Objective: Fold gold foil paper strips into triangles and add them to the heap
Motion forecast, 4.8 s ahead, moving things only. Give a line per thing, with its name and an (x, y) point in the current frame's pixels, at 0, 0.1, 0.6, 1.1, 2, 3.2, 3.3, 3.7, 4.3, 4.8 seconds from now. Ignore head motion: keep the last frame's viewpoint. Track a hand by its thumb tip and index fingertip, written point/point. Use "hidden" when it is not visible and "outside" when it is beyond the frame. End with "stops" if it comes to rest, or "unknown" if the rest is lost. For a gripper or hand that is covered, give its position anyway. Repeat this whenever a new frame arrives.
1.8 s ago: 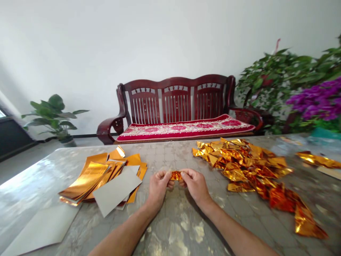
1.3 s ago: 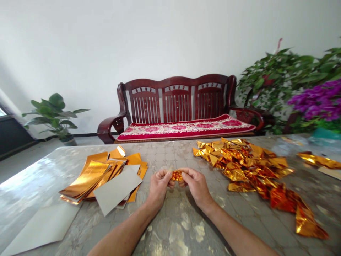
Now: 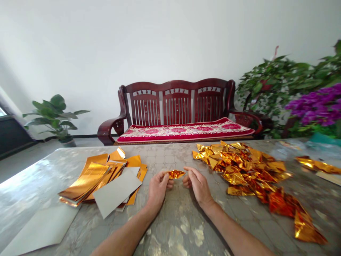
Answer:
folded gold foil triangle: (176, 174) (176, 175) (176, 176) (180, 172) (237, 145) (240, 147) (240, 146) hidden hidden hidden
left hand: (172, 173)/(173, 173) (172, 174)/(173, 173) (173, 176)/(173, 174) (165, 170)/(165, 166) (169, 176)/(170, 172) (166, 175)/(168, 170) (163, 172)/(164, 167) (131, 169)/(132, 164) (126, 176)/(127, 174) (129, 176)/(127, 175)
right hand: (190, 169)/(183, 169) (189, 170)/(184, 169) (186, 174)/(182, 171) (191, 172)/(188, 168) (249, 150)/(249, 145) (252, 153)/(249, 149) (243, 152)/(239, 148) (189, 176)/(184, 176) (188, 180)/(183, 181) (188, 180)/(183, 180)

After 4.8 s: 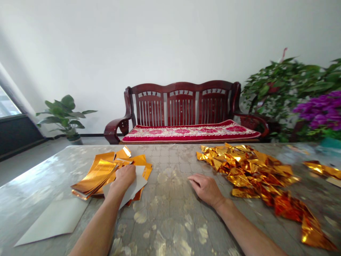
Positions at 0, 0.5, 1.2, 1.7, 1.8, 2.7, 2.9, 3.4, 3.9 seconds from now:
gold foil sheet with white back: (128, 185) (130, 186) (149, 188) (173, 196) (173, 196) (186, 187) (184, 182) (176, 173) (179, 174)
left hand: (135, 174)/(133, 173) (136, 175)/(137, 176) (154, 169)/(153, 175) (175, 178)/(175, 177) (174, 176)/(173, 168) (129, 162)/(131, 159) (130, 160)/(128, 154) (176, 183)/(180, 178) (178, 181)/(182, 182)
right hand: (192, 180)/(187, 180) (192, 180)/(187, 180) (186, 179)/(183, 181) (184, 186)/(185, 191) (184, 185)/(186, 188) (201, 175)/(195, 168) (200, 176)/(193, 173) (184, 182)/(179, 176) (190, 180)/(188, 179)

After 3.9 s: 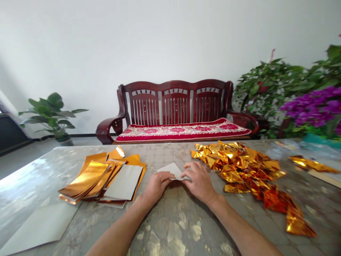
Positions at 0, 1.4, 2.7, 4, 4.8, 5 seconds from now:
left hand: (172, 179)/(177, 180) (169, 182)/(167, 188) (169, 181)/(164, 185) (169, 181)/(165, 182) (176, 188)/(179, 187) (175, 191)/(177, 187)
right hand: (185, 178)/(183, 177) (185, 180)/(186, 184) (187, 180)/(189, 184) (185, 180)/(191, 183) stops

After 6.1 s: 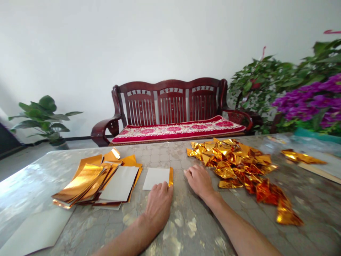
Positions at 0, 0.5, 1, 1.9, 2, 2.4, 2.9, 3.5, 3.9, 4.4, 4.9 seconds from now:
gold foil sheet with white back: (158, 178) (162, 184) (165, 203) (170, 171) stops
left hand: (167, 194)/(171, 193) (165, 185)/(175, 181) (161, 181)/(161, 181) (164, 180)/(166, 181) (164, 182)/(165, 184) (163, 180)/(163, 185) (163, 177)/(158, 184) (162, 177)/(158, 182) (161, 179)/(157, 183) (166, 181)/(172, 182) (167, 188)/(171, 184)
right hand: (187, 170)/(189, 176) (176, 183)/(174, 177) (175, 185)/(172, 182) (178, 177)/(177, 179) (178, 179)/(177, 181) (178, 178)/(180, 182) (180, 176)/(179, 178) (180, 177)/(179, 178) (180, 177)/(179, 178) (179, 177)/(178, 178) (175, 183)/(173, 185)

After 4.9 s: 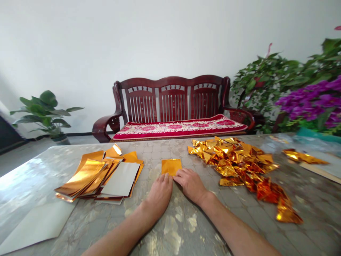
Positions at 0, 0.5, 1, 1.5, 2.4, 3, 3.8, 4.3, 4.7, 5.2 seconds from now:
gold foil sheet with white back: (172, 168) (172, 169) (176, 178) (180, 177) (174, 165) (172, 170) stops
left hand: (168, 185)/(172, 180) (162, 187)/(165, 182) (164, 175)/(166, 170) (167, 176)/(164, 178) (165, 172)/(168, 172) (169, 178)/(168, 182) (166, 174)/(160, 180) (165, 174)/(160, 178) (165, 174)/(160, 175) (170, 185)/(174, 183)
right hand: (176, 180)/(174, 181) (182, 177)/(181, 181) (171, 192)/(171, 197) (169, 194)/(166, 197) (182, 171)/(177, 167) (178, 178)/(180, 182) (179, 174)/(179, 176) (179, 174)/(178, 176) (179, 175)/(178, 174) (177, 176)/(179, 165)

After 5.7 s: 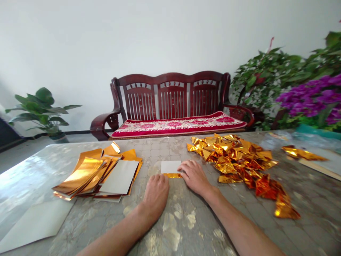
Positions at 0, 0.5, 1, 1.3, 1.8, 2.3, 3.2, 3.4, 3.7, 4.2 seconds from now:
gold foil sheet with white back: (171, 169) (171, 176) (173, 183) (173, 182) (170, 178) (173, 176) (176, 175) (176, 172) stops
left hand: (166, 185)/(167, 184) (163, 173)/(167, 169) (164, 173)/(172, 171) (164, 173)/(172, 171) (158, 173)/(167, 172) (167, 182)/(176, 181) (175, 186)/(173, 179) (174, 184)/(173, 179) (170, 175)/(169, 179) (169, 172)/(168, 178)
right hand: (182, 173)/(178, 170) (178, 182)/(171, 185) (179, 177)/(169, 178) (176, 178)/(169, 178) (180, 177)/(175, 177) (183, 176)/(178, 176) (189, 178)/(182, 175) (184, 174)/(182, 175) (187, 180)/(180, 170) (182, 167)/(183, 171)

